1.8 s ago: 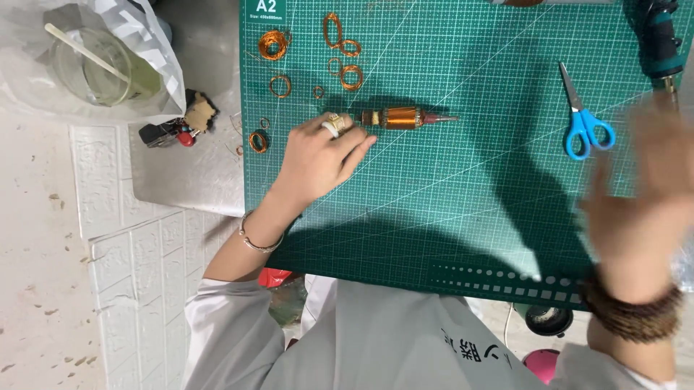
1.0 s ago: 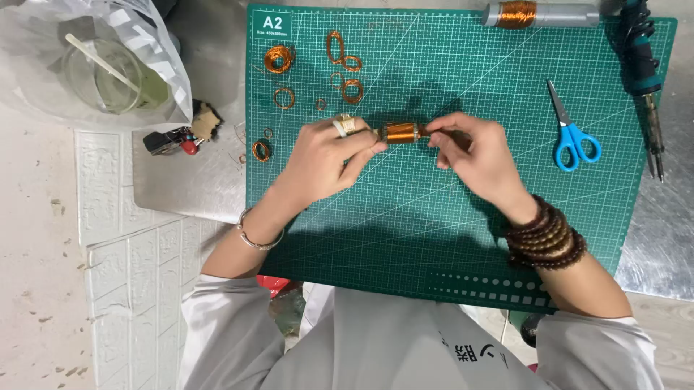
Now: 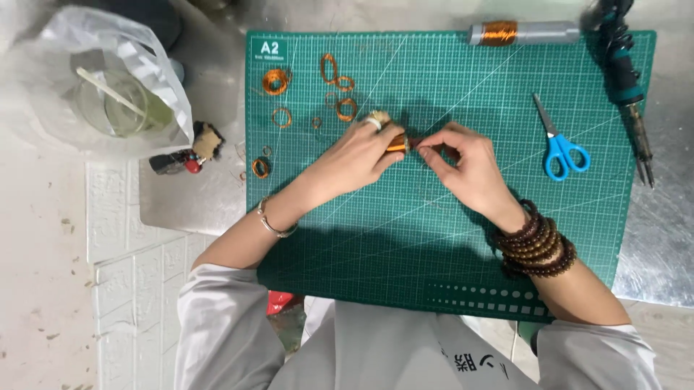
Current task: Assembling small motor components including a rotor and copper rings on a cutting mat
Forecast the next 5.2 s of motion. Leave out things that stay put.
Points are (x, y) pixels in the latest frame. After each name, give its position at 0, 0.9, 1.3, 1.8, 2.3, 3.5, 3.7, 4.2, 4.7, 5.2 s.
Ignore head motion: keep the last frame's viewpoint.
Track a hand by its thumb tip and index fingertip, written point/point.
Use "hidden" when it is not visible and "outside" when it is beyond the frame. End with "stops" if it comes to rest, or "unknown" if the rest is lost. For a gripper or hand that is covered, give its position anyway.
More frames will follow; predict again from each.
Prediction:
copper-wound motor rotor: (396, 142) (397, 100) (333, 59) (313, 44) (399, 124) (394, 114) stops
thin copper wire strand: hidden (410, 161) (438, 158) (568, 244) (589, 204) (480, 174) (478, 174) (474, 165) (470, 155) (478, 146)
left hand: (399, 150)/(399, 134) (388, 101)/(402, 72) (329, 64)/(333, 38) (308, 54)/(305, 27) (391, 129)/(389, 99) (473, 178)/(490, 159) (472, 170)/(482, 164) (465, 167)/(476, 158) (461, 160)/(470, 144) (458, 157)/(468, 140)
right hand: (423, 150)/(418, 149) (425, 167)/(410, 171) (508, 220)/(499, 215) (627, 285)/(620, 283) (607, 211)/(600, 207) (487, 177)/(479, 163) (485, 182)/(477, 164) (485, 171)/(483, 161) (479, 171)/(476, 158) (497, 159)/(494, 147)

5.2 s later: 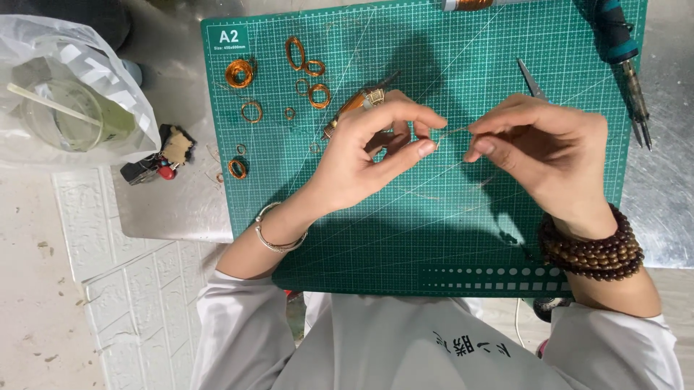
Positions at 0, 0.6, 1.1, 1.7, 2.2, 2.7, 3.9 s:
thin copper wire strand: (453, 131) (446, 133) (460, 152) (440, 151) (437, 146) (431, 141) (431, 161)
left hand: (433, 145)/(441, 126) (423, 135)/(435, 126) (421, 144)/(431, 139) (414, 148)/(426, 144) (417, 146)/(428, 136) (405, 140)/(415, 132) (398, 155)/(412, 151)
right hand: (476, 143)/(472, 130) (509, 125)/(497, 126) (500, 150)/(497, 148) (443, 162)/(450, 143) (442, 157)/(444, 148) (457, 149)/(444, 136) (486, 148)/(472, 156)

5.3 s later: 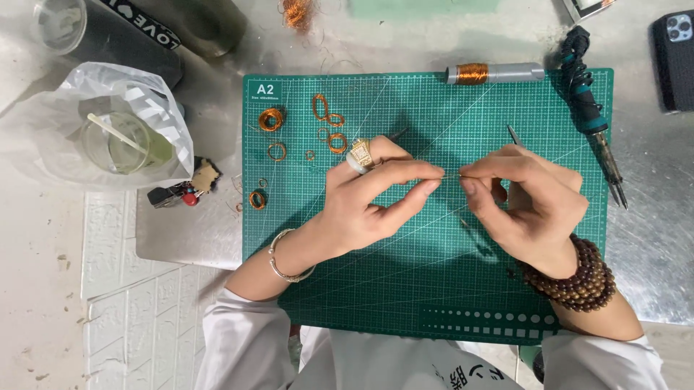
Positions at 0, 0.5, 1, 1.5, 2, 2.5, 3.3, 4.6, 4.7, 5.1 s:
thin copper wire strand: (451, 177) (450, 187) (451, 191) (450, 182) (439, 182) (445, 181) (439, 179) (444, 184) (443, 183) (443, 176)
left hand: (432, 180)/(437, 170) (437, 191)/(442, 184) (444, 216)/(447, 181) (435, 186)/(444, 175) (432, 174)/(409, 165) (441, 189)/(433, 160) (425, 176)/(437, 176) (432, 190)/(442, 179) (429, 186)/(440, 176) (423, 178)/(442, 169)
right hand: (466, 175)/(470, 173) (459, 191)/(468, 185) (454, 197)/(464, 190) (456, 181)/(455, 175) (454, 186)/(447, 179) (449, 187)/(453, 177) (449, 181)/(451, 175) (446, 191)/(449, 183) stops

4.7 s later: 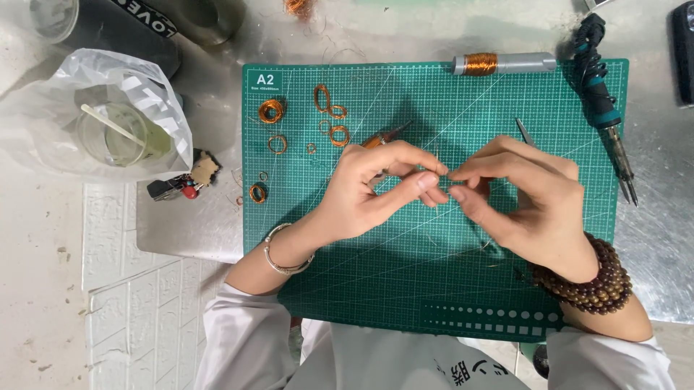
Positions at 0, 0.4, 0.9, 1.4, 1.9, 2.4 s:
thin copper wire strand: (447, 180) (447, 173) (444, 174) (443, 173) (438, 173) (442, 160)
left hand: (432, 183)/(444, 173) (426, 175)/(446, 166) (436, 185)/(444, 174) (424, 170)/(424, 174) (416, 158)/(419, 168) (434, 162)/(431, 165)
right hand: (451, 186)/(454, 180) (448, 183)/(451, 177) (444, 187)/(446, 180) (460, 170)/(463, 180) (460, 179)/(459, 191) (445, 174)/(440, 149)

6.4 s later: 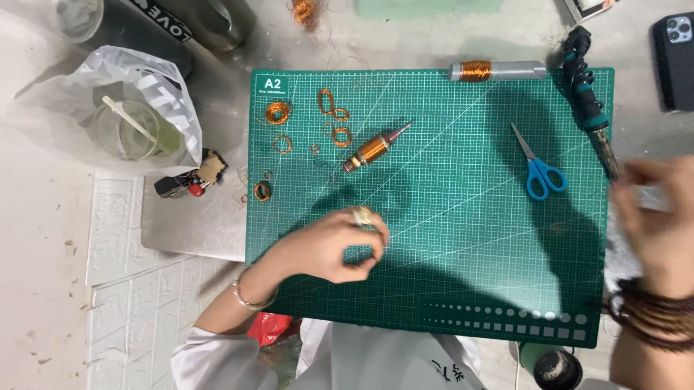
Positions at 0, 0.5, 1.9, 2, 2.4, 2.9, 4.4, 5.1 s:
thin copper wire strand: hidden hidden (445, 193) (448, 193) (456, 191) (428, 181) (416, 217) (418, 148)
left hand: (370, 269)/(367, 266) (359, 197)/(372, 179) (410, 217)/(421, 216) (409, 218)/(421, 219) (406, 223)/(408, 220) (410, 205)/(421, 199) (394, 215)/(394, 221) (307, 167)/(314, 154)
right hand: (620, 176)/(628, 164) (451, 176)/(448, 187) (475, 182)/(473, 181) (484, 175)/(481, 175) (526, 146)/(510, 152) (457, 200)/(438, 193) (425, 226)/(418, 207) (419, 153)/(414, 153)

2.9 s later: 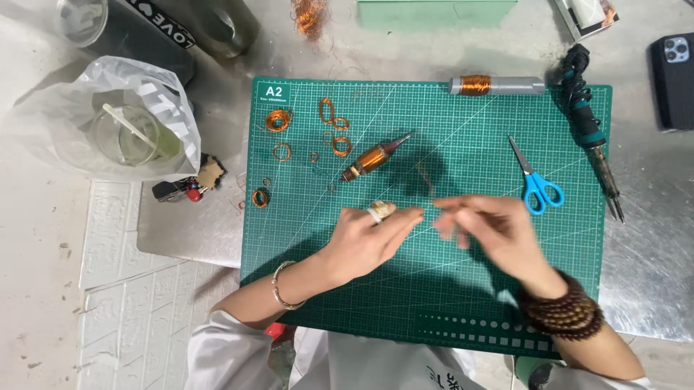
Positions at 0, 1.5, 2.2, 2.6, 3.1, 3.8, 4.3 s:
copper-wound motor rotor: (373, 158) (373, 158) (373, 158) (370, 161) (378, 160) (395, 160) (395, 160)
thin copper wire strand: (428, 195) (416, 231) (419, 161) (404, 155) (403, 158) hidden hidden
left hand: (410, 219)/(421, 213) (394, 227)/(393, 233) (307, 178)/(315, 166) (350, 185)/(346, 172) (351, 174)/(353, 164) (363, 165)/(364, 155) (370, 169)/(371, 163)
right hand: (457, 215)/(438, 207) (424, 240)/(418, 220) (420, 166)/(414, 166) (410, 158)/(402, 153) (408, 159)/(401, 156) (425, 165)/(425, 168) (422, 167)/(423, 170)

